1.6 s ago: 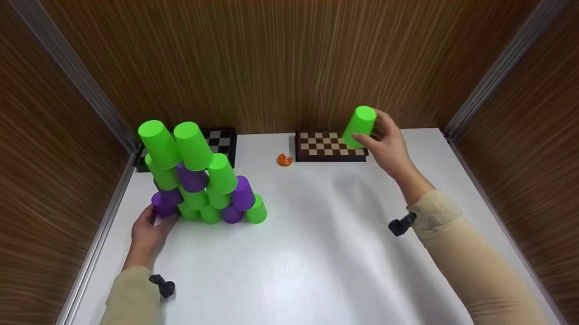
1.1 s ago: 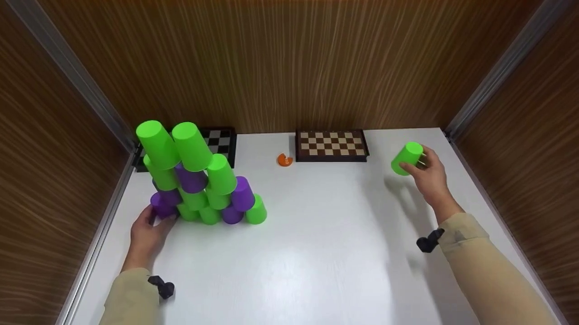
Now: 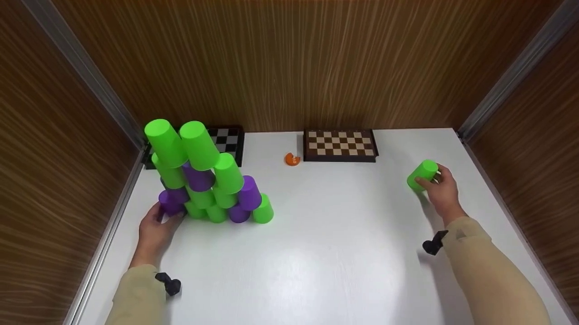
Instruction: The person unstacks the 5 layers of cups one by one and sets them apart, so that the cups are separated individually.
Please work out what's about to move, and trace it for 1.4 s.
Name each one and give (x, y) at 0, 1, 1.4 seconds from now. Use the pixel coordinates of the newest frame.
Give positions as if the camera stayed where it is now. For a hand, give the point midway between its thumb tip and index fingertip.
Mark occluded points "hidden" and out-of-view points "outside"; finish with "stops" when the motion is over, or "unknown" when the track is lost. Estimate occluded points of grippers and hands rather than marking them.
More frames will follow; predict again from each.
right hand: (429, 169) (430, 123) (371, 103)

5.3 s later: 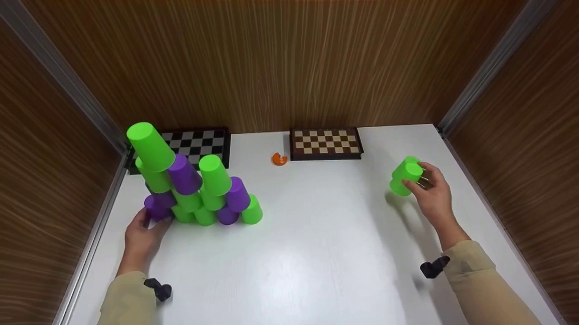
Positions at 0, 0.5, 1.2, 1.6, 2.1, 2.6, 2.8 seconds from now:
green plastic cup: (405, 180) (418, 186) stops
right hand: (414, 169) (428, 176) (429, 179) (429, 179) (440, 163) (397, 127) (366, 118)

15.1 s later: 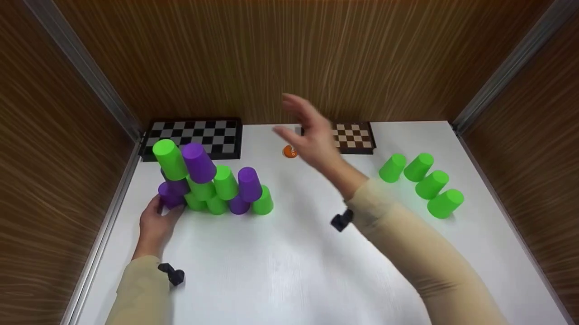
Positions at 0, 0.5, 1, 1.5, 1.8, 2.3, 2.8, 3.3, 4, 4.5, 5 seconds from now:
purple plastic cup: (199, 162) (199, 162) (199, 162) (215, 147) (259, 134) (331, 142) (373, 162) (397, 179) (405, 188) stops
right hand: (284, 111) (211, 136) (198, 151) (218, 137) (261, 125) (337, 132) (380, 153) (405, 170) (415, 179) (415, 177) (412, 151)

